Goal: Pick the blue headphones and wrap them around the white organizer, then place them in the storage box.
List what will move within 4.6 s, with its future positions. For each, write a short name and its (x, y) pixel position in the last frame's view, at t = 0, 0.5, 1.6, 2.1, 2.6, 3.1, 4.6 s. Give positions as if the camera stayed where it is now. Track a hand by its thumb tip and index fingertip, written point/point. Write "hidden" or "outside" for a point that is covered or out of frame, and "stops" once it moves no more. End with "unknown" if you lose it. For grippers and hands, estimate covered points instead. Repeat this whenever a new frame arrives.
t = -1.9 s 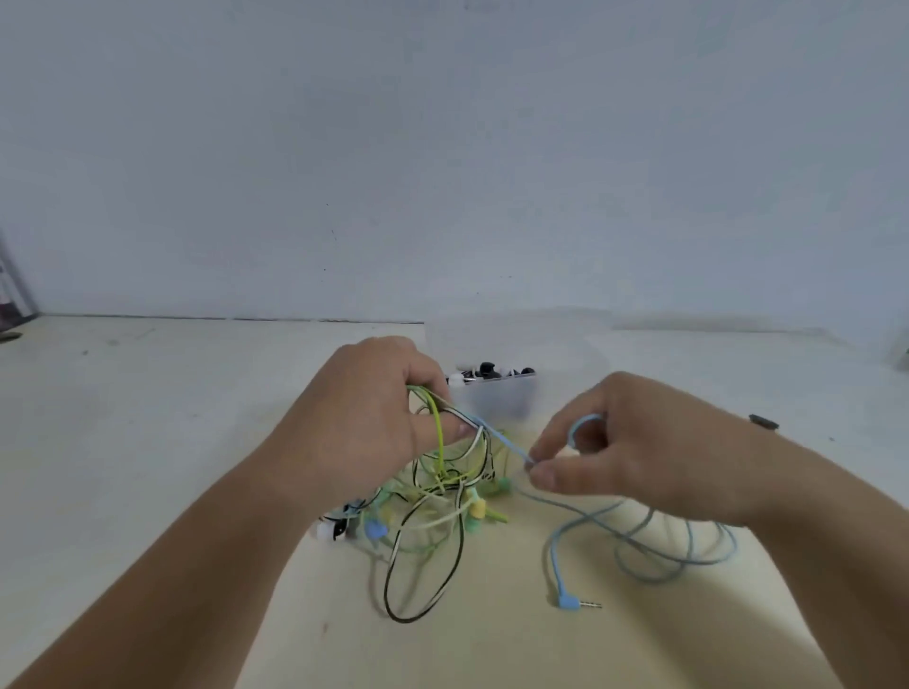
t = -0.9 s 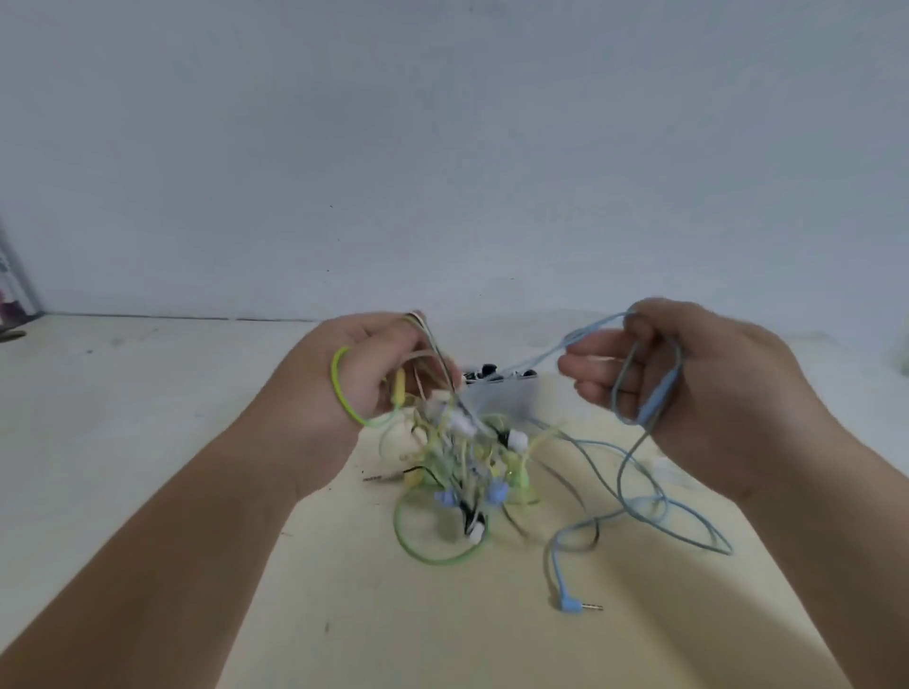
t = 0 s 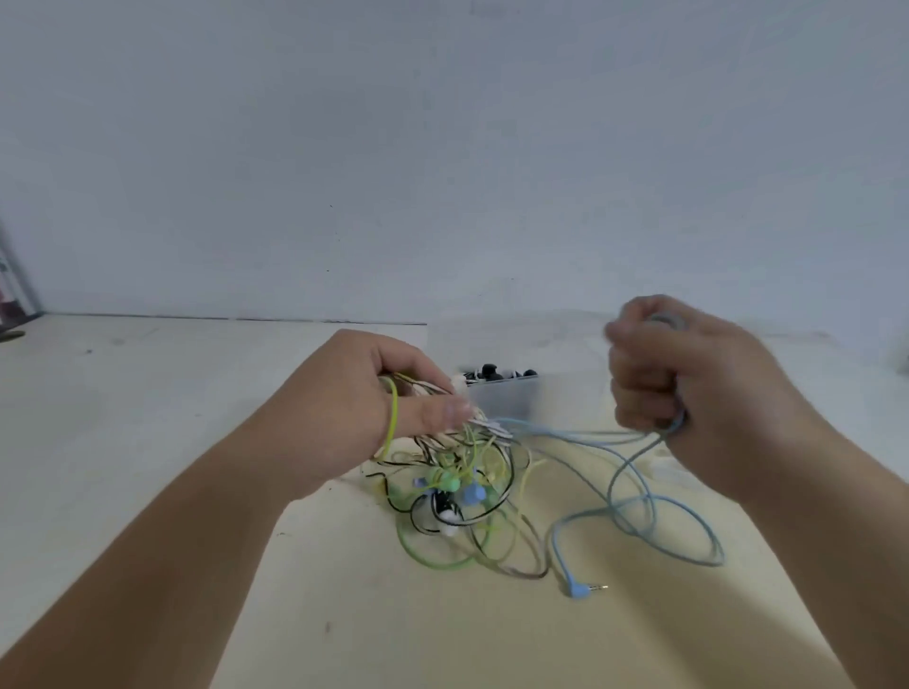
blue earphones: (639, 455) (609, 500) (606, 463) (612, 445) (595, 452) (618, 422) (640, 437)
tangle of green, yellow and black-white earphones: (454, 483) (462, 492) (499, 483) (495, 472) (490, 494) (518, 471) (506, 494)
left hand: (497, 419)/(465, 401) (471, 362)/(457, 404) (408, 412)/(461, 331) (501, 410)/(482, 398) (495, 387)/(493, 409) (527, 481)/(473, 400) (494, 403)/(533, 415)
right hand: (605, 336)/(634, 338) (516, 457)/(548, 483) (543, 356)/(551, 416) (567, 369)/(584, 394) (519, 392)/(533, 417) (604, 316)/(607, 350) (603, 337)/(585, 354)

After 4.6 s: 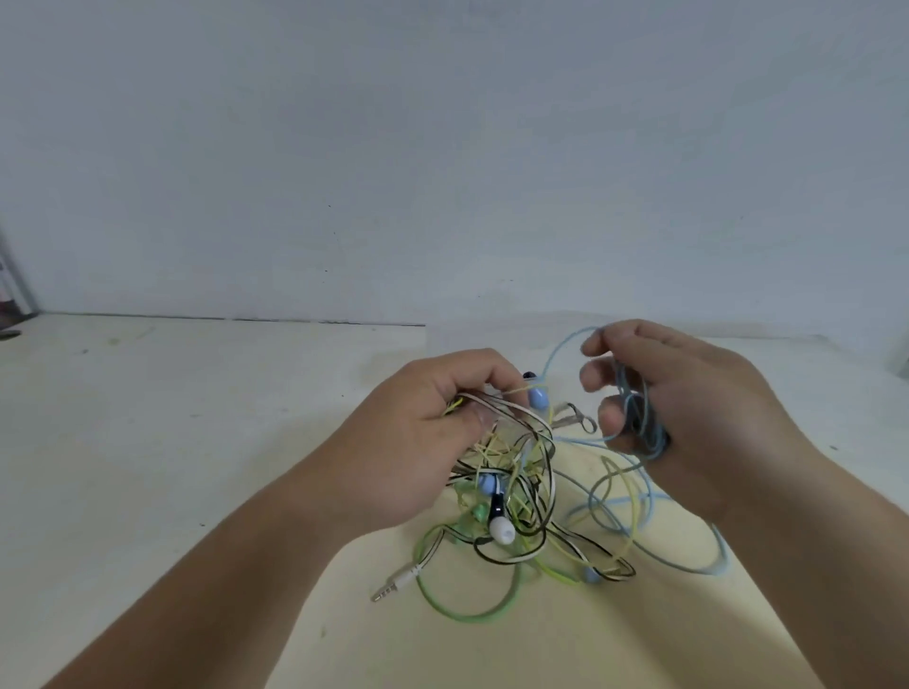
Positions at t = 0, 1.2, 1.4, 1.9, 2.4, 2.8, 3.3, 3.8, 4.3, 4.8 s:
blue earphones: (639, 440) (630, 438) (647, 431) (604, 484) (616, 437) (625, 433) (618, 436) (609, 442) (623, 438) (607, 438)
tangle of green, yellow and black-white earphones: (504, 497) (494, 509) (485, 481) (470, 513) (518, 452) (532, 441) (532, 454) (523, 482) (501, 466) (518, 487)
left hand: (492, 405)/(532, 417) (458, 390)/(443, 391) (433, 354)/(433, 360) (437, 351)/(435, 358) (484, 383)/(487, 384) (565, 438)/(525, 400) (542, 431)/(548, 406) (533, 434)/(549, 387) (455, 365)/(472, 360) (527, 439)/(516, 415)
right hand: (602, 339)/(584, 356) (601, 314)/(594, 353) (599, 342)/(620, 342) (516, 496)/(530, 492) (571, 333)/(571, 362) (589, 333)/(589, 348) (577, 345)/(567, 360) (554, 363)/(546, 391) (582, 338)/(582, 388) (586, 335)/(586, 373)

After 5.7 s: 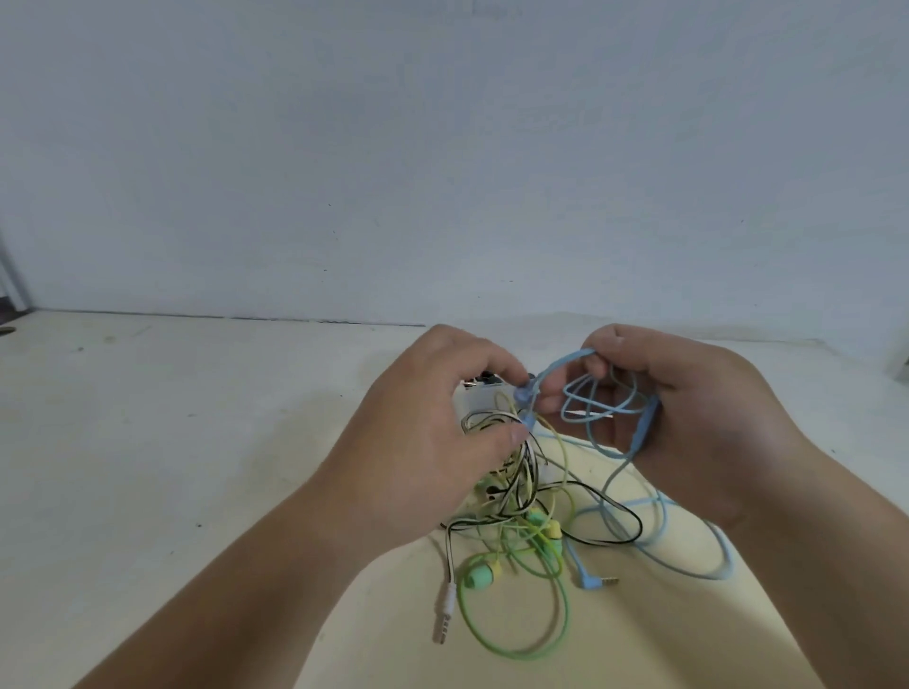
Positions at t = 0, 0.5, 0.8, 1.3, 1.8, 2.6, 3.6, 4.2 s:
blue earphones: (614, 440) (627, 449) (606, 471) (600, 494) (635, 472) (654, 487) (623, 515) (598, 531)
tangle of green, yellow and black-white earphones: (508, 504) (482, 519) (370, 510) (374, 497) stops
white cable organizer: hidden hidden hidden hidden (718, 480) (718, 480) (702, 467) (557, 463)
left hand: (525, 424)/(529, 381) (499, 401)/(459, 425) (320, 394)/(347, 365) (547, 451)/(552, 405) (503, 392)/(504, 424) (581, 539)/(556, 509) (522, 449)/(493, 470) (561, 459)/(567, 427)
right hand: (588, 346)/(599, 376) (618, 335)/(591, 357) (583, 349)/(575, 375) (549, 403)/(537, 428) (654, 349)/(665, 370) (681, 347)/(695, 396) (695, 489)/(669, 451) (563, 463)/(514, 439)

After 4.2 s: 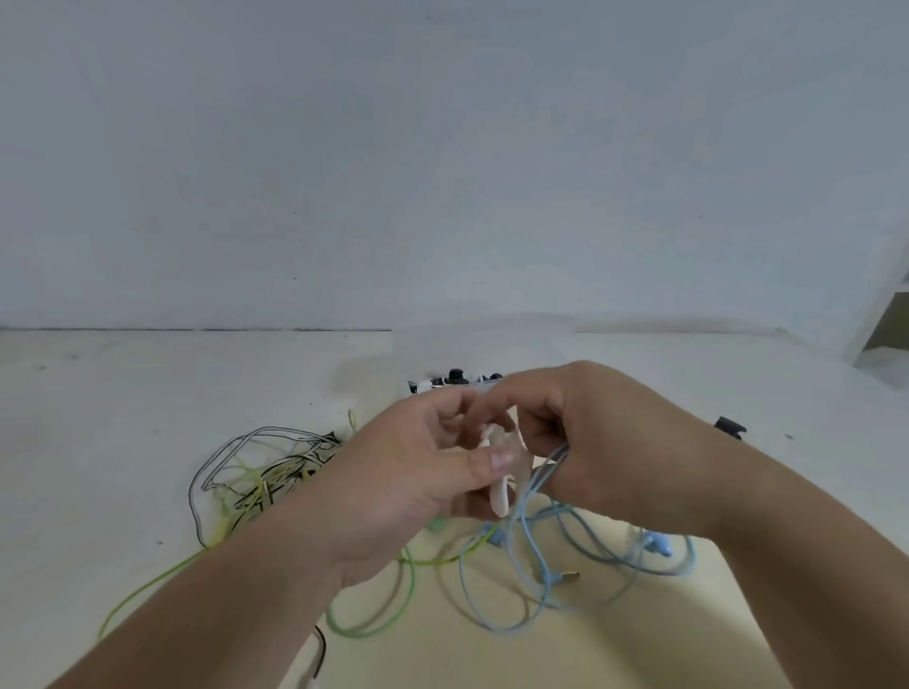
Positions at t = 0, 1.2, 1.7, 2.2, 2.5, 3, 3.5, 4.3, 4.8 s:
blue earphones: (554, 526) (585, 483) (536, 437) (535, 454) (541, 491) (537, 500) (527, 503) (509, 503) (511, 504)
white cable organizer: (504, 462) (505, 434) (484, 416) (480, 402) (489, 419) (476, 422) (525, 456) (467, 376) (465, 376)
left hand: (516, 457)/(523, 425) (522, 456)/(503, 424) (484, 421)/(478, 406) (475, 401)/(471, 399) (503, 436)/(487, 412) (484, 436)/(472, 413) (514, 481)/(519, 442) (462, 400)/(457, 370) (473, 403)/(457, 365)
right hand: (520, 461)/(468, 440) (548, 368)/(559, 364) (703, 288)/(721, 278) (641, 357)/(635, 345) (547, 366)/(524, 309) (543, 421)/(535, 435) (549, 361)/(545, 386) (498, 442)/(493, 488) (508, 439)/(508, 487)

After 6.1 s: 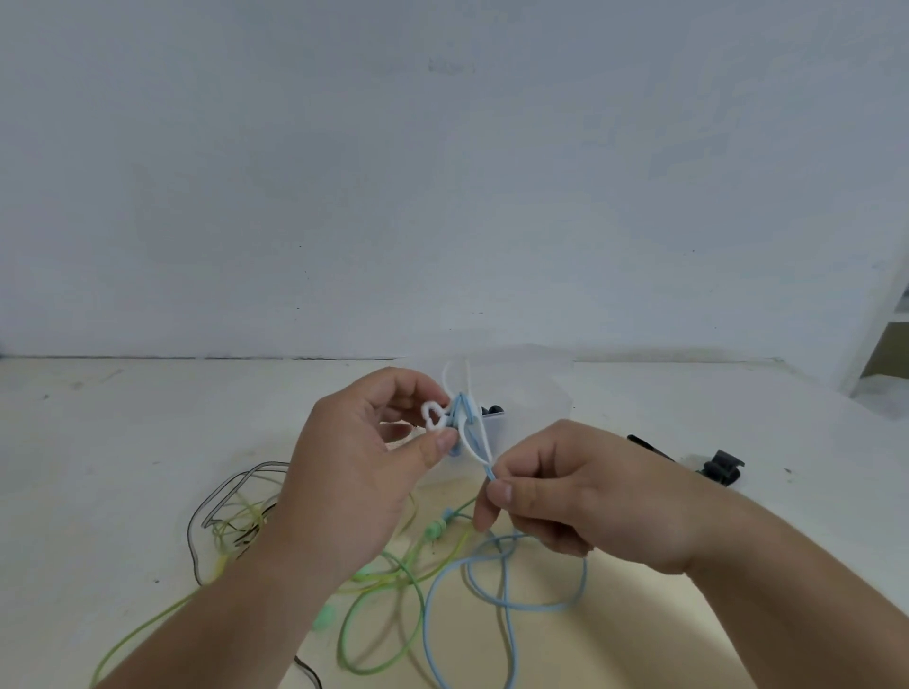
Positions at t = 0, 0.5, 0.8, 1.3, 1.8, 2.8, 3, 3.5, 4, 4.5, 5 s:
blue earphones: (494, 533) (500, 537) (512, 538) (521, 538) (495, 535) (520, 504) (518, 475) (466, 424) (460, 420) (504, 483) (484, 434)
white cable organizer: (462, 416) (468, 429) (473, 451) (513, 471) (457, 413) (502, 479) (512, 462) (457, 413) (451, 414) (491, 476) (479, 431)
left hand: (464, 434)/(456, 399) (463, 448)/(467, 427) (466, 470)/(478, 447) (508, 496)/(511, 459) (459, 436)/(453, 400) (481, 494)/(501, 474) (504, 487)/(506, 455) (451, 431)/(452, 411) (437, 428)/(448, 412) (472, 486)/(495, 466) (469, 450)/(470, 413)
right hand: (486, 485)/(484, 534) (497, 470)/(504, 517) (546, 409)/(541, 447) (530, 402)/(525, 431) (480, 483)/(465, 525) (528, 391)/(537, 432) (523, 411)/(533, 462) (475, 474)/(466, 524) (481, 468)/(486, 526) (517, 413)/(542, 444) (498, 431)/(502, 494)

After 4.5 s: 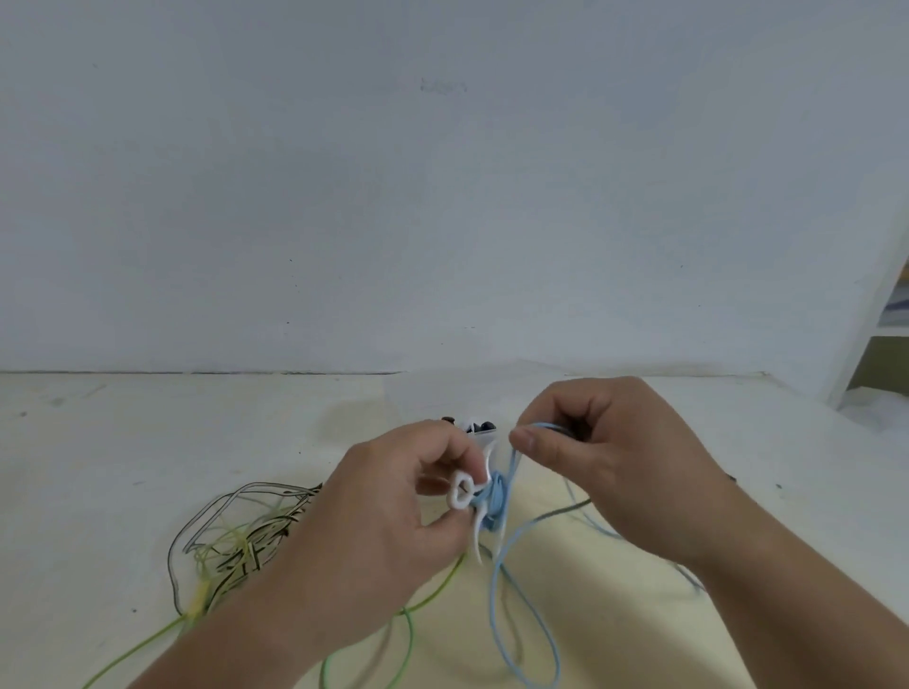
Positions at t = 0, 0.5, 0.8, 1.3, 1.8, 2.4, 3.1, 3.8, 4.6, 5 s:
blue earphones: (496, 504) (476, 454) (463, 444) (453, 453) (495, 495) (438, 420) (352, 380) (340, 381) (418, 406) (414, 406)
white cable organizer: (483, 497) (470, 451) (457, 440) (439, 451) (483, 490) (428, 419) (342, 386) (333, 389) (409, 412) (405, 410)
left hand: (463, 507)/(487, 486) (461, 471)/(462, 433) (461, 449)/(450, 414) (426, 461)/(450, 446) (480, 499)/(491, 475) (427, 431)/(415, 411) (349, 391)/(327, 379) (322, 397)/(314, 381) (420, 420)/(394, 403) (414, 423)/(391, 405)
right hand: (509, 432)/(535, 464) (490, 450)/(494, 516) (468, 483)/(461, 531) (460, 488)/(469, 534) (516, 414)/(516, 441) (458, 511)/(454, 554) (565, 429)/(558, 446) (721, 386)/(680, 352) (453, 506)/(434, 491) (479, 455)/(473, 504)

